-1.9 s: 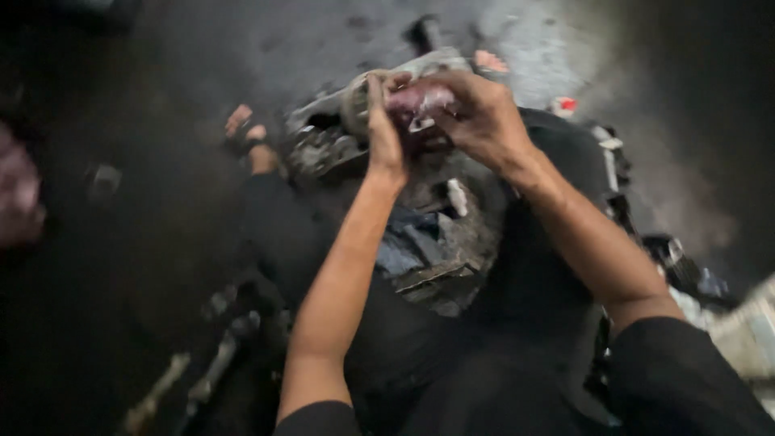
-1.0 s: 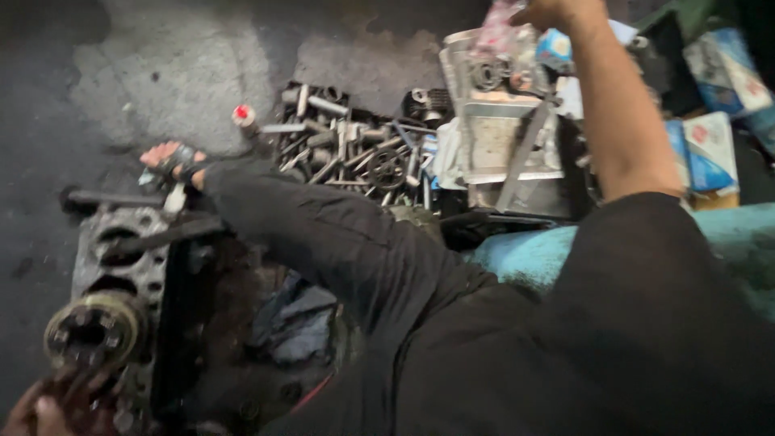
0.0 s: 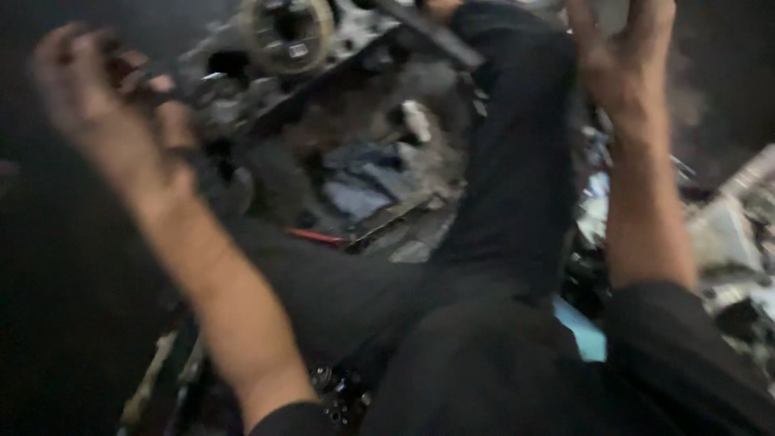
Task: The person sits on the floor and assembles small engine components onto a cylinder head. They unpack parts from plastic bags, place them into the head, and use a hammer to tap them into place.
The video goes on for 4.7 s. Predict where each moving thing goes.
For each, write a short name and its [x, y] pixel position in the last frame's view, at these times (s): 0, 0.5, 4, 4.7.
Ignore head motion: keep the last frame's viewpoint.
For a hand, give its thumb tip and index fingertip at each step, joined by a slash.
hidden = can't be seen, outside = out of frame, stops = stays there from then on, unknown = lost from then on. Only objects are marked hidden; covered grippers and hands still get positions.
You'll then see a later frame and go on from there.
dark round slotted clutch plate: [575, 163] [570, 159] [265, 11] [267, 2]
left hand: [92, 56]/[94, 44] [181, 90]/[166, 79] outside outside
right hand: [577, 13]/outside [539, 152]/[599, 138] outside outside

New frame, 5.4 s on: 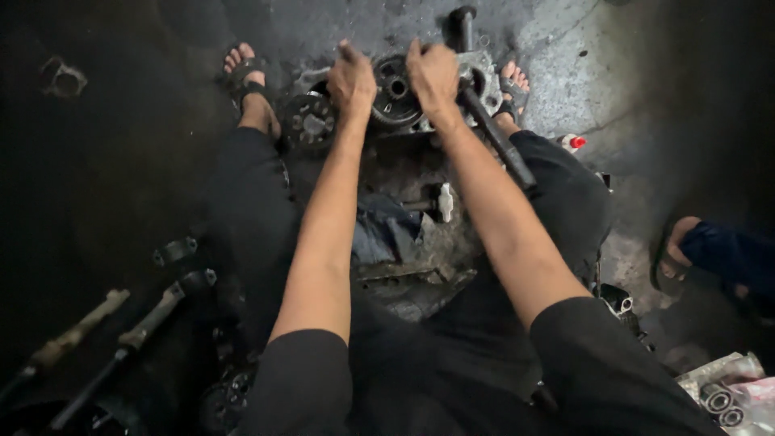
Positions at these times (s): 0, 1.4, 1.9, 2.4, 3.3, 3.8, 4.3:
red and clear plastic parts bag: [751, 397] [751, 397] [751, 397] [769, 357] [429, 72] [433, 113] [447, 105]
right hand: [407, 23]/[414, 47] [715, 249]/[719, 235] outside outside [453, 98]/[444, 77] [447, 138]/[473, 65] [471, 120]/[479, 73]

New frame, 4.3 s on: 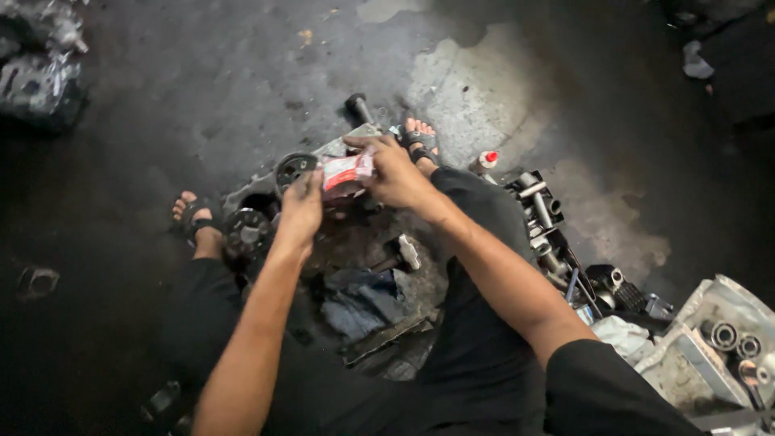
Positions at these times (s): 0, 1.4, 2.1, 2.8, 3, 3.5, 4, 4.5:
red and clear plastic parts bag: [346, 173] [317, 157] [326, 157] outside outside outside outside hidden
left hand: [317, 170]/[333, 171] [300, 166]/[319, 160] [305, 158]/[318, 151] [293, 221]/[294, 201] [288, 225]/[296, 210] [295, 226]/[306, 215] [335, 198]/[329, 174] [306, 182]/[296, 163]
right hand: [358, 178]/[345, 141] [357, 156]/[354, 145] [344, 181]/[345, 140] outside outside outside [465, 160]/[462, 126] [305, 169]/[305, 162]

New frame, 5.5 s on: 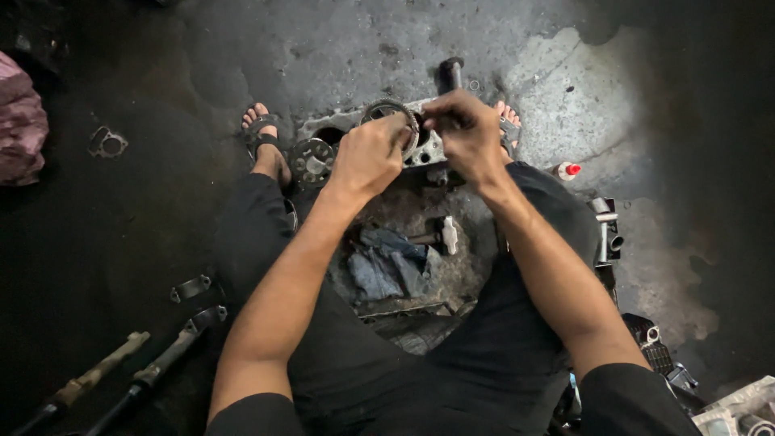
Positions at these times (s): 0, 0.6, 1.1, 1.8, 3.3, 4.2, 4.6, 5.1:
dark round slotted clutch plate: [387, 124] [387, 124] [385, 133] [391, 123] [393, 130] [396, 137] stops
round metal clutch assembly: [392, 131] [392, 131] [387, 140] [391, 134] [394, 140] [396, 148] stops
left hand: [399, 137]/[403, 129] [361, 110]/[352, 105] [375, 116]/[361, 104] [372, 109]/[358, 104] [399, 128]/[399, 110] [411, 125]/[410, 99] stops
right hand: [433, 120]/[430, 110] [425, 134]/[419, 129] [407, 134]/[407, 122] [418, 130]/[411, 113] [420, 120]/[417, 109] [414, 122]/[413, 102] stops

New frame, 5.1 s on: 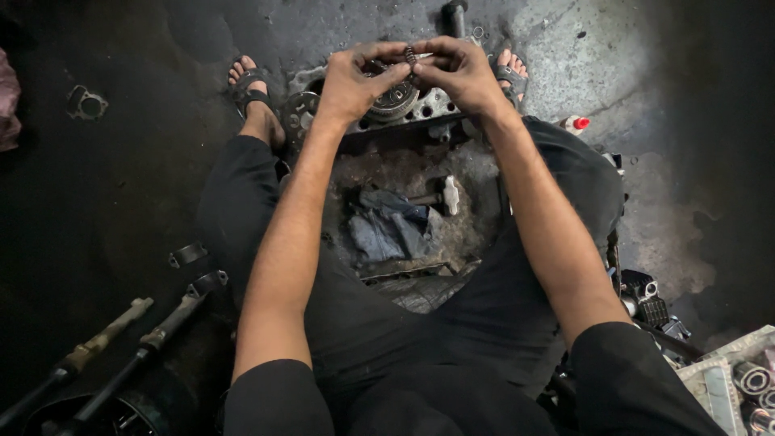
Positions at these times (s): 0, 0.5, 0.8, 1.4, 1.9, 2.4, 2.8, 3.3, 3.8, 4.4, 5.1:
dark round slotted clutch plate: [391, 88] [391, 88] [391, 88] [391, 88] [391, 88] [401, 71] [383, 74] [378, 71] [385, 77] [356, 80] [356, 80]
round metal clutch assembly: [392, 98] [392, 98] [392, 98] [392, 98] [392, 98] [400, 88] [385, 88] [382, 85] [388, 87] [367, 96] [367, 96]
small coil spring: [411, 59] [411, 73] [422, 71] hidden hidden hidden [380, 72] [380, 72] [380, 72] hidden hidden
left hand: [410, 67]/[406, 41] [407, 81]/[406, 50] [411, 76]/[410, 46] [410, 87]/[406, 51] [389, 79]/[403, 37] [401, 82]/[403, 21] [361, 96]/[345, 42] [365, 77]/[362, 49] [376, 84]/[368, 63] [368, 82]/[362, 57] [369, 81]/[369, 54]
right hand: [417, 67]/[412, 48] [405, 83]/[407, 56] [402, 80]/[400, 52] [406, 84]/[402, 52] [403, 82]/[400, 45] [403, 73]/[401, 15] [396, 59]/[421, 24] [402, 65]/[410, 20] [425, 57]/[419, 41] [375, 87]/[368, 63] [380, 87]/[374, 63]

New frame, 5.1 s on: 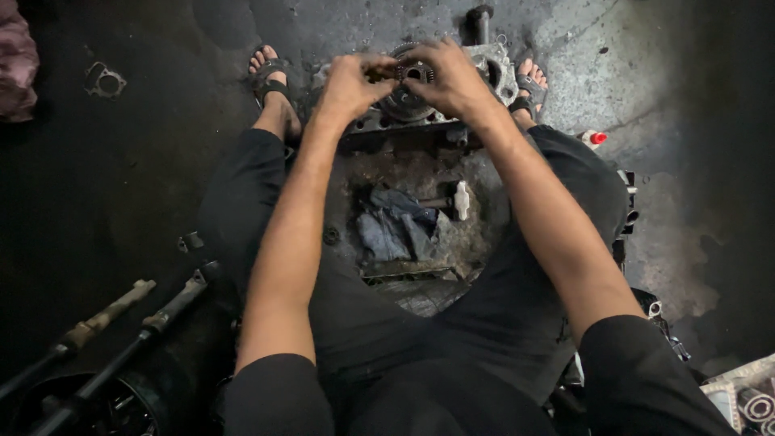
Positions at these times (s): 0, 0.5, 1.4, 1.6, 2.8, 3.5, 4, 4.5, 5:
left hand: [399, 81]/[402, 54] [393, 89]/[392, 62] [392, 85]/[395, 58] [395, 85]/[393, 58] [395, 90]/[389, 60] [396, 89]/[392, 56] [395, 89]/[394, 54] [388, 87]/[395, 55] [381, 79]/[396, 49]
right hand: [409, 88]/[405, 64] [397, 92]/[391, 60] [397, 89]/[394, 55] [400, 90]/[398, 61] [397, 90]/[394, 66] [398, 90]/[398, 64] [397, 89]/[391, 62] [401, 88]/[392, 61] [405, 85]/[381, 57]

